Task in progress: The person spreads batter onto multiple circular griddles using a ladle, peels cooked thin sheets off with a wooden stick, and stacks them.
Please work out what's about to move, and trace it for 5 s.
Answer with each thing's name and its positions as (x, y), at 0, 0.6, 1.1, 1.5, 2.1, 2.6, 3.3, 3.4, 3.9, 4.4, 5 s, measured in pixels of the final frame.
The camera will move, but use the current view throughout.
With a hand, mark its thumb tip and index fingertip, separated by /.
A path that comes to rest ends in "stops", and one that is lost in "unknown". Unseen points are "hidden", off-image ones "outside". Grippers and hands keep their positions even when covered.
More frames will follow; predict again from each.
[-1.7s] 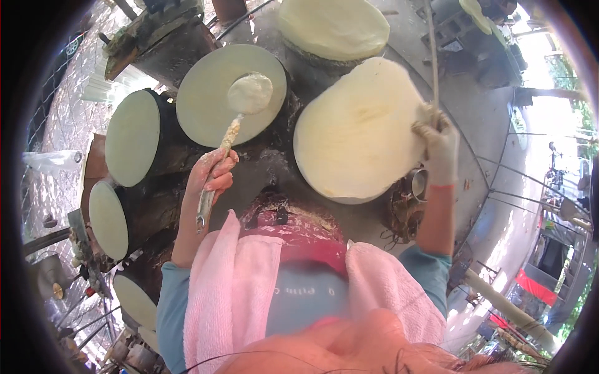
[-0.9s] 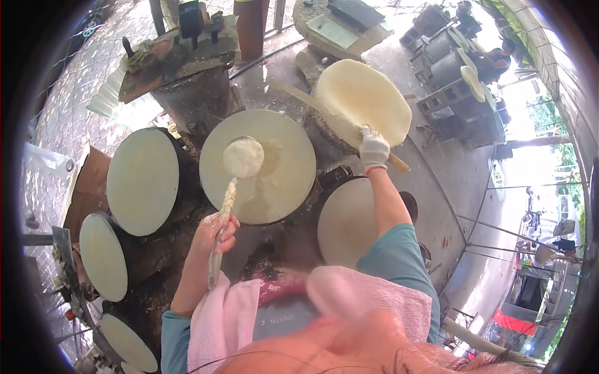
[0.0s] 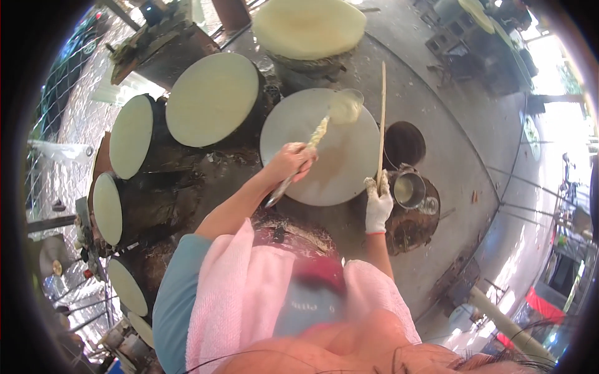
metal ladle: (319, 134) (263, 113) (241, 155) (228, 182) (231, 196) (233, 197) (273, 216) (284, 218) (209, 217) (213, 234) (241, 245)
long wooden stick: (382, 131) (350, 153) (349, 148) (331, 144) (349, 133) (329, 134) (334, 184) (359, 177) (311, 189) (350, 176) (346, 195)
left hand: (316, 150)/(316, 162) (262, 143)/(265, 134) (241, 181)/(240, 180) (240, 204)/(237, 205) (245, 217)/(241, 220) (246, 216)/(240, 216) (267, 238)/(265, 235) (276, 239)/(273, 236) (218, 239)/(215, 237) (225, 251)/(221, 249) (256, 262)/(256, 263)
right hand: (373, 180)/(386, 173) (348, 197)/(358, 190) (348, 191)/(352, 185) (358, 182)/(356, 174) (378, 155)/(374, 148) (368, 154)/(364, 149) (380, 204)/(374, 193) (371, 214)/(365, 211) (304, 193)/(302, 197) (349, 197)/(347, 201) (357, 208)/(354, 209)

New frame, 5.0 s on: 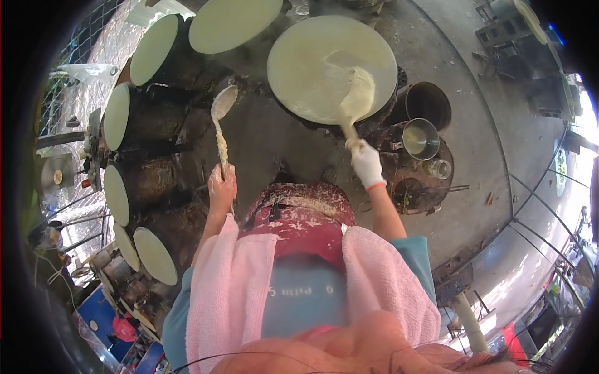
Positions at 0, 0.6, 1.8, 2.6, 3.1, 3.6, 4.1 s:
metal ladle: (222, 146) (225, 145) (318, 66) (231, 102) (145, 230) (191, 303) (203, 304)
long wooden stick: (348, 126) (341, 45) (361, 122) (312, 109) (193, 163) (147, 219) (138, 265)
left hand: (232, 167)/(232, 170) (238, 168)/(240, 172) (320, 79)/(315, 84) (228, 111)/(235, 119) (150, 232)/(156, 229) (193, 301)/(192, 295) (206, 301)/(201, 296)
right hand: (357, 142)/(355, 144) (372, 88)/(379, 77) (349, 162)/(360, 154) (342, 145)/(343, 134) (226, 167)/(224, 153) (150, 202)/(145, 201) (143, 245)/(143, 245)

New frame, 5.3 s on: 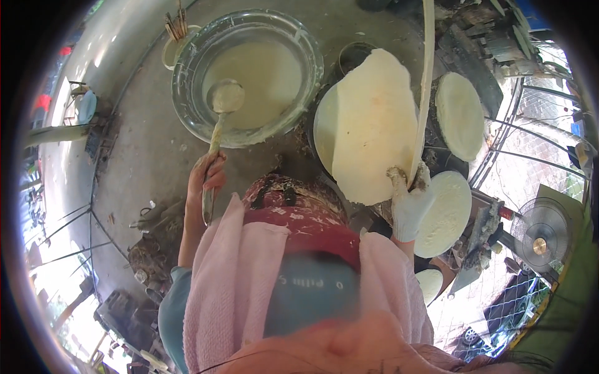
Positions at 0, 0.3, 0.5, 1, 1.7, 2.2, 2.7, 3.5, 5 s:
metal ladle: (217, 137) (216, 128) (218, 122) (237, 128) (218, 135) (262, 99) (240, 134) (206, 47) (334, 86)
long wooden stick: (426, 93) (411, 57) (511, 89) (540, 75) (423, 82) (345, 136) (262, 181) (347, 152) (382, 140)
thin round cooked sheet: (373, 128) (347, 110) (390, 118) (522, 127) (460, 115) stops
left hand: (211, 151)/(223, 154) (212, 140)/(223, 145) (213, 136)/(223, 140) (234, 142)/(243, 146) (209, 150)/(218, 154) (247, 106)/(249, 100) (235, 144)/(232, 153) (209, 43)/(214, 54) (314, 109)/(315, 99)
right hand: (396, 171)/(407, 160) (389, 162)/(401, 147) (458, 150)/(463, 135) (539, 133)/(544, 121) (442, 112)/(446, 107) (329, 198)/(343, 189) (261, 230)/(270, 224) (294, 216)/(314, 207) (361, 172)/(358, 170)

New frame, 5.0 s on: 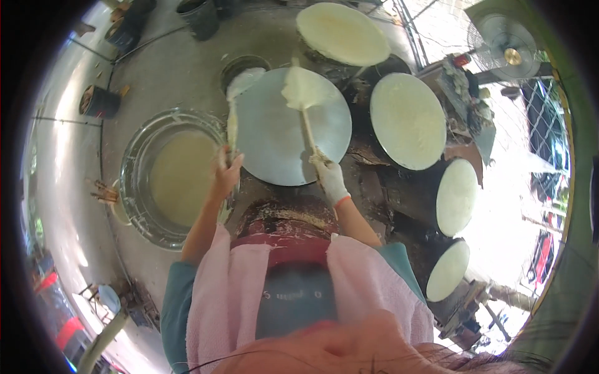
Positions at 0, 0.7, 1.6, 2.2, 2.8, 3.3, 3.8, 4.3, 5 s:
metal ladle: (232, 126) (207, 175) (222, 205) (220, 195) (264, 203) (195, 205) (204, 235) (230, 237) (242, 232)
long wooden stick: (306, 122) (301, 118) (318, 111) (304, 129) (313, 151) (248, 147) (262, 157) (315, 145) (310, 86)
left hand: (237, 156)/(231, 148) (223, 202)/(221, 193) (244, 222)/(241, 219) (242, 213)/(235, 211) (268, 230)/(266, 225) (216, 227)/(212, 223) (222, 250)/(221, 251) (251, 251)/(248, 250) (263, 250)/(259, 246)
right hand: (316, 161)/(314, 160) (329, 151)/(326, 147) (345, 119)/(339, 113) (343, 124)/(335, 121) (362, 148)/(352, 142) (259, 180)/(259, 185) (298, 190)/(300, 191) (343, 172)/(346, 172) (332, 111)/(335, 99)

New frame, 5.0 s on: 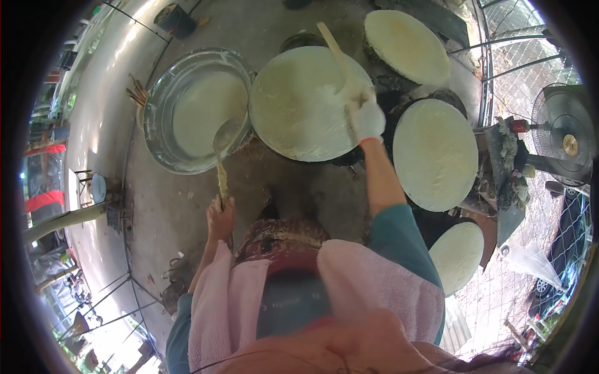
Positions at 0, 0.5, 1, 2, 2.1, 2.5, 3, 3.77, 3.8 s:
metal ladle: (222, 178) (259, 137) (313, 99) (281, 64) (303, 72) (380, 149) (387, 139) (321, 101) (318, 99)
long wooden stick: (344, 70) (366, 143) (330, 139) (355, 177) (410, 215) (444, 226) (460, 186) (500, 116) (503, 114)
thin round cooked sheet: (435, 154) (435, 154) (435, 154) (435, 154) (435, 154) (435, 154) (435, 154) (452, 149) (454, 147)
left hand: (232, 204)/(230, 199) (265, 159)/(263, 164) (313, 112)/(310, 117) (271, 85)/(274, 97) (286, 91)/(289, 105) (359, 150)/(366, 161) (369, 149)/(377, 157) (304, 118)/(315, 130) (301, 115)/(312, 127)
right hand: (356, 101)/(366, 93) (361, 172)/(363, 164) (317, 182)/(318, 177) (342, 217)/(354, 212) (382, 246)/(394, 246) (412, 268)/(423, 267) (453, 219)/(459, 215) (488, 160)/(493, 148) (491, 157)/(495, 144)

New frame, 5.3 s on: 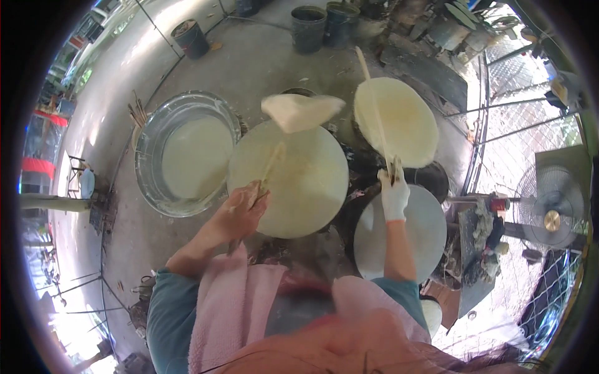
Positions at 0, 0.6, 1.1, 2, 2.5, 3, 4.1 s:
metal ladle: (271, 164) (428, 251) (425, 199) (312, 174) (311, 196) (295, 208) (326, 249)
long wooden stick: (379, 122) (436, 272) (421, 264) (425, 255) (414, 242) (396, 245) (405, 270)
left hand: (267, 195)/(268, 201) (421, 261)/(417, 267) (410, 220)/(417, 208) (297, 199)/(298, 190) (300, 224)/(305, 216) (289, 235)/(287, 226) (295, 260)/(304, 253)
right hand: (386, 173)/(399, 158) (402, 307)/(411, 303) (394, 288)/(396, 282) (410, 285)/(411, 279) (411, 274)/(411, 267) (409, 279)/(408, 271) (381, 306)/(376, 300)

